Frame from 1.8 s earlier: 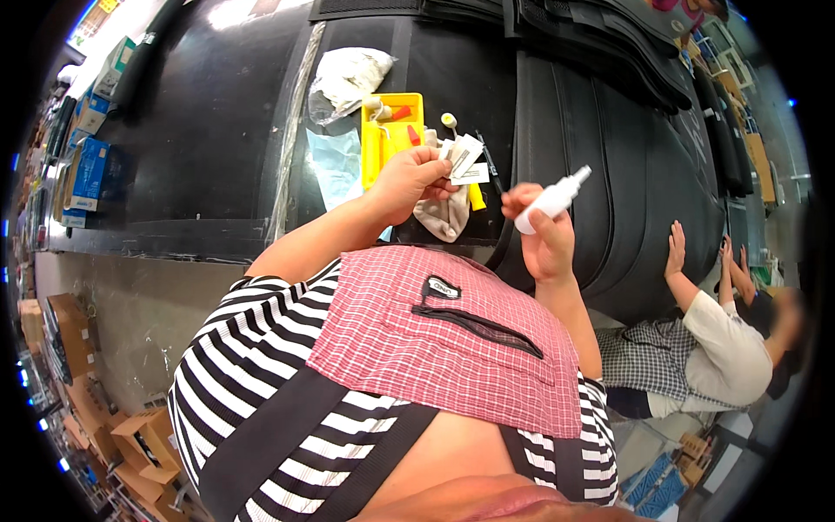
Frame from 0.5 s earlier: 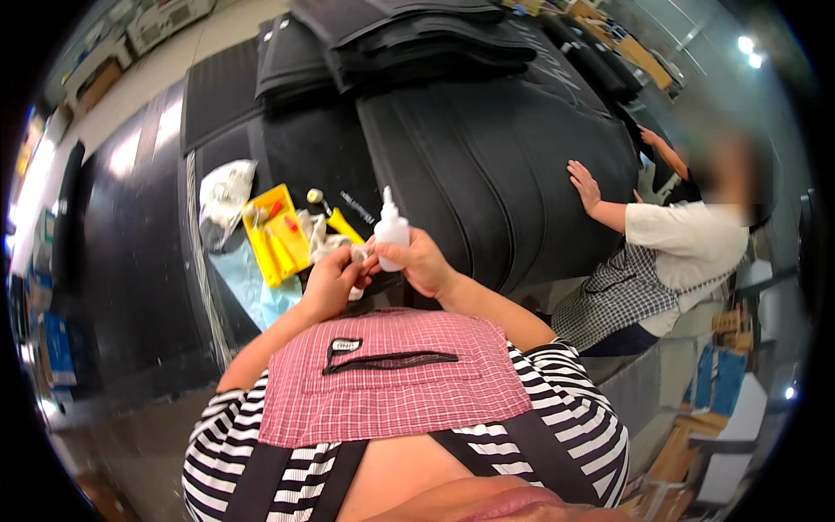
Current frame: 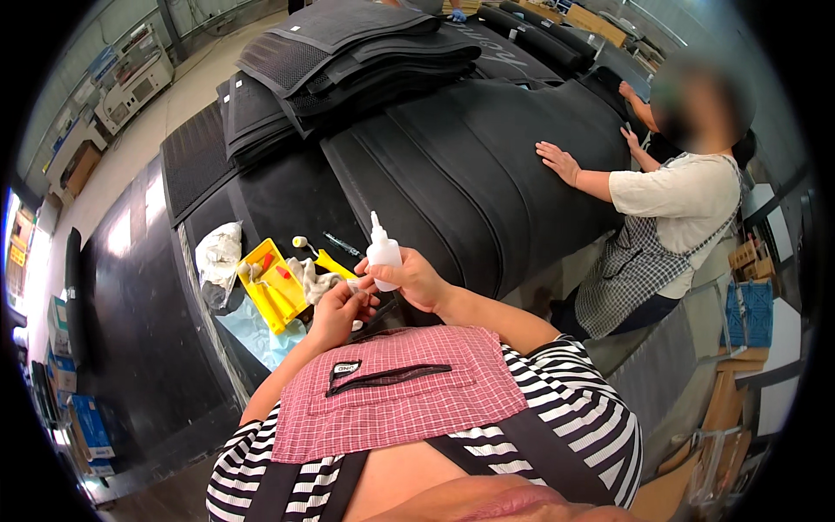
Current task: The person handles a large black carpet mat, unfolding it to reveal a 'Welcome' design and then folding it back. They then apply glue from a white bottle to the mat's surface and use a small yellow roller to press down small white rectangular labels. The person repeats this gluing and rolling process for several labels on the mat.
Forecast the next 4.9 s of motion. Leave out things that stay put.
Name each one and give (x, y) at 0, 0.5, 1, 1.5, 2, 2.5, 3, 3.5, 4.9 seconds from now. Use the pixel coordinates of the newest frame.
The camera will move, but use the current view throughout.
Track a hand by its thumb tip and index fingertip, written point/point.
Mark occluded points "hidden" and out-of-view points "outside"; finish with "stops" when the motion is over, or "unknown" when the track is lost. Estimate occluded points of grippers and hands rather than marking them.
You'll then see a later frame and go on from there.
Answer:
white glue bottle: (382, 257) (406, 262) (455, 279) (500, 232) (455, 274) (506, 217) (458, 203) (431, 197) (416, 212)
bunch of small white labels: (355, 287) (367, 291) (396, 298) (420, 311) (468, 292) (469, 245) (431, 282) (419, 285) (425, 283)
left hand: (364, 288)/(370, 293) (372, 295)/(379, 297) (402, 304)/(407, 305) (426, 314)/(429, 309) (472, 297)/(474, 291) (475, 254)/(480, 251) (425, 287)/(428, 281) (415, 289)/(418, 283) (418, 289)/(422, 278)
right hand: (372, 269)/(364, 267) (395, 272)/(388, 268) (444, 293)/(437, 281) (491, 246)/(482, 235) (459, 291)/(445, 273) (504, 233)/(500, 219) (467, 195)/(450, 200) (424, 200)/(421, 196) (405, 215)/(407, 217)

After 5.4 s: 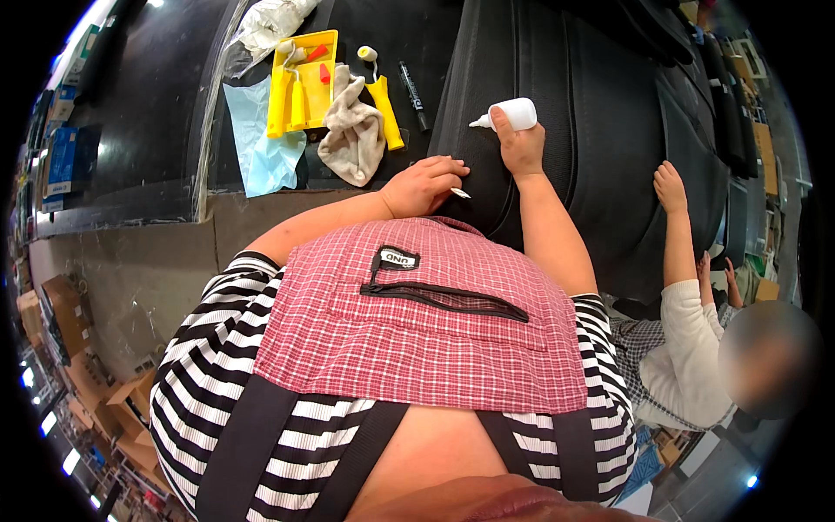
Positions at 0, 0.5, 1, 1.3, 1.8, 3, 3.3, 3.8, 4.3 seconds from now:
white glue bottle: (509, 116) (506, 123) (504, 130) (503, 133) (517, 119) (515, 129) (514, 135) (508, 136) (515, 124)
right hand: (496, 110)/(496, 113) (493, 118)/(494, 120) (490, 124)/(492, 128) (490, 128)/(491, 132) (504, 112)/(506, 115) (502, 123)/(504, 126) (501, 128)/(502, 132) (494, 130)/(495, 134) (504, 115)/(503, 119)

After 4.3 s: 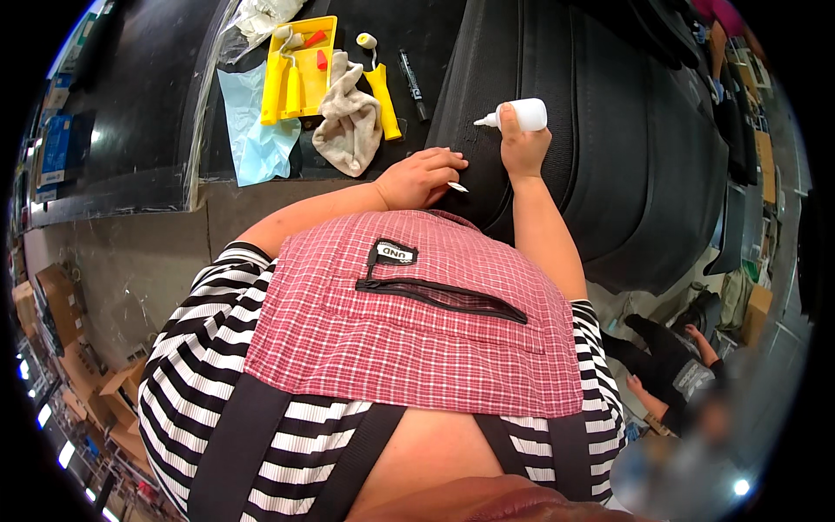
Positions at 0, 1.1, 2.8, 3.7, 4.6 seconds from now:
white glue bottle: (517, 116) (517, 117) (426, 43) stops
bunch of small white labels: (457, 187) (457, 187) (385, 117) (430, 136) (455, 135)
left hand: (448, 186)/(456, 179) (442, 185)/(456, 180) (393, 124)/(398, 125) (432, 134)/(439, 137) (456, 145)/(460, 145)
right hand: (505, 106)/(504, 111) (504, 108)/(503, 113) (455, 45)/(425, 54) (457, 132)/(451, 129) (478, 142)/(473, 141)

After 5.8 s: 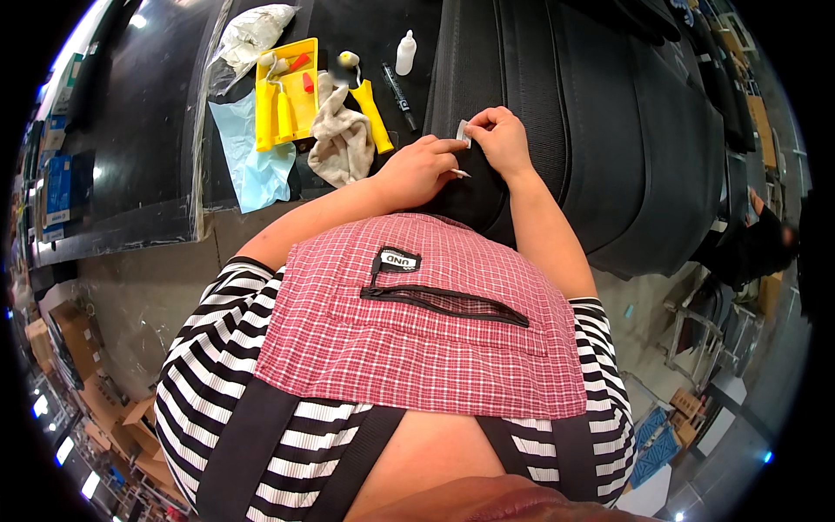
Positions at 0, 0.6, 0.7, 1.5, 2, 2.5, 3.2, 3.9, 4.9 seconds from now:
bunch of small white labels: (459, 174) (462, 167) (462, 167) (415, 163) (405, 169) (379, 173) (419, 180) (439, 190) (442, 192)
small yellow-handled roller: (367, 104) (367, 104) (367, 104) (367, 104) (367, 104) (367, 104) (494, 191) (468, 172) (469, 181)
left hand: (453, 176)/(453, 172) (458, 170)/(454, 166) (460, 170)/(455, 165) (421, 165)/(428, 168) (411, 168)/(418, 176) (384, 170)/(392, 176) (422, 189)/(426, 182) (437, 192)/(441, 185) (436, 192)/(443, 187)
right hand: (470, 127)/(474, 125) (466, 121)/(476, 113) (469, 119)/(479, 114) (456, 155)/(457, 154) (471, 97)/(473, 92) (381, 115)/(396, 106) (484, 223)/(500, 186) (463, 204)/(477, 170) (464, 213)/(477, 177)

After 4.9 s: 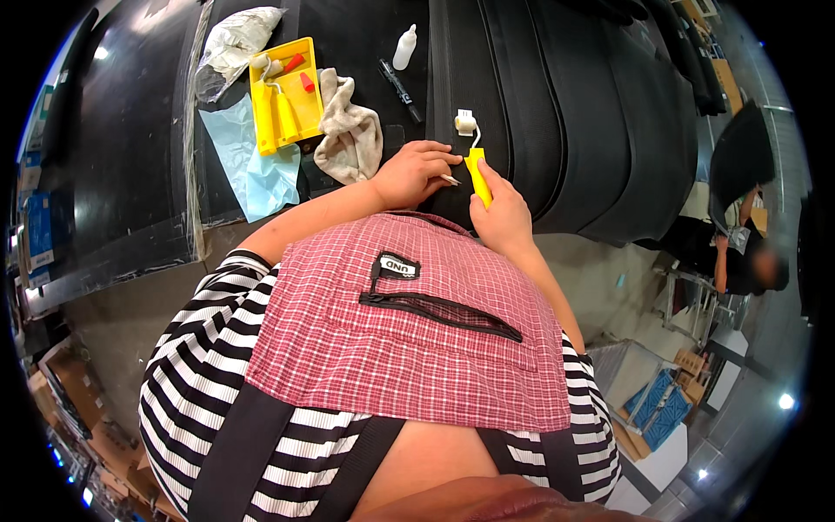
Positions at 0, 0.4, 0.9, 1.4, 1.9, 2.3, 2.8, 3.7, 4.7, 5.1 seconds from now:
white glue bottle: (404, 48) (404, 48) (404, 48) (404, 48) (404, 48) (404, 48) (404, 48) (594, 131) (581, 117) (566, 112)
bunch of small white labels: (450, 180) (448, 181) (449, 180) (450, 181) (442, 156) (383, 137) (387, 152) (501, 193) (501, 185) (502, 183)
small yellow-handled roller: (476, 167) (476, 180) (478, 162) (506, 140) (481, 158) (394, 120) stops
left hand: (444, 181)/(451, 175) (447, 183)/(448, 174) (448, 183)/(450, 174) (444, 182)/(449, 175) (449, 166)/(452, 161) (392, 141)/(398, 143) (393, 156)/(397, 161) (504, 205)/(506, 194) (502, 191)/(499, 186) (504, 189)/(501, 185)
right hand: (476, 198)/(484, 162) (475, 212)/(484, 174) (481, 191)/(486, 157) (502, 168)/(523, 129) (480, 183)/(486, 156) (394, 150)/(397, 126) (409, 57)/(432, 32) (592, 146)/(591, 130) (564, 110)/(564, 107) (541, 108)/(543, 107)

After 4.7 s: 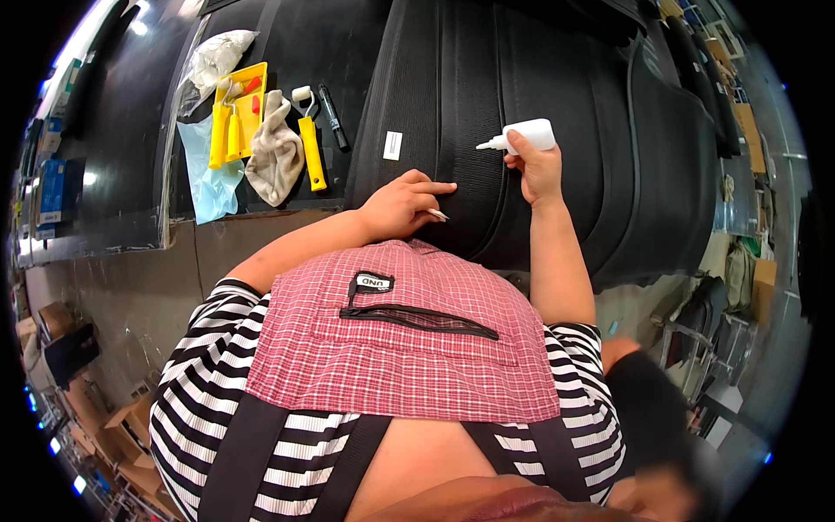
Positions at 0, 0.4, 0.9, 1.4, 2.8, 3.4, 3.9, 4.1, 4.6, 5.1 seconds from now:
white glue bottle: (523, 137) (503, 132) (504, 123) (492, 112) (486, 114) (484, 117) (485, 125) (480, 125) (485, 130) (483, 114)
bunch of small white labels: (437, 214) (437, 211) (439, 212) (435, 213) (421, 207) stops
left hand: (437, 220)/(435, 215) (438, 218)/(437, 214) (437, 216)/(436, 213) (434, 215)/(432, 210) (420, 210)/(418, 207) stops
right hand: (514, 132)/(518, 130) (485, 130)/(491, 129) (491, 117)/(491, 120) (481, 107)/(481, 110) (476, 108)/(477, 111) (472, 112)/(474, 115) (476, 120)/(475, 124) (471, 121)/(469, 124) (471, 128)/(473, 128) (473, 109)/(473, 112)

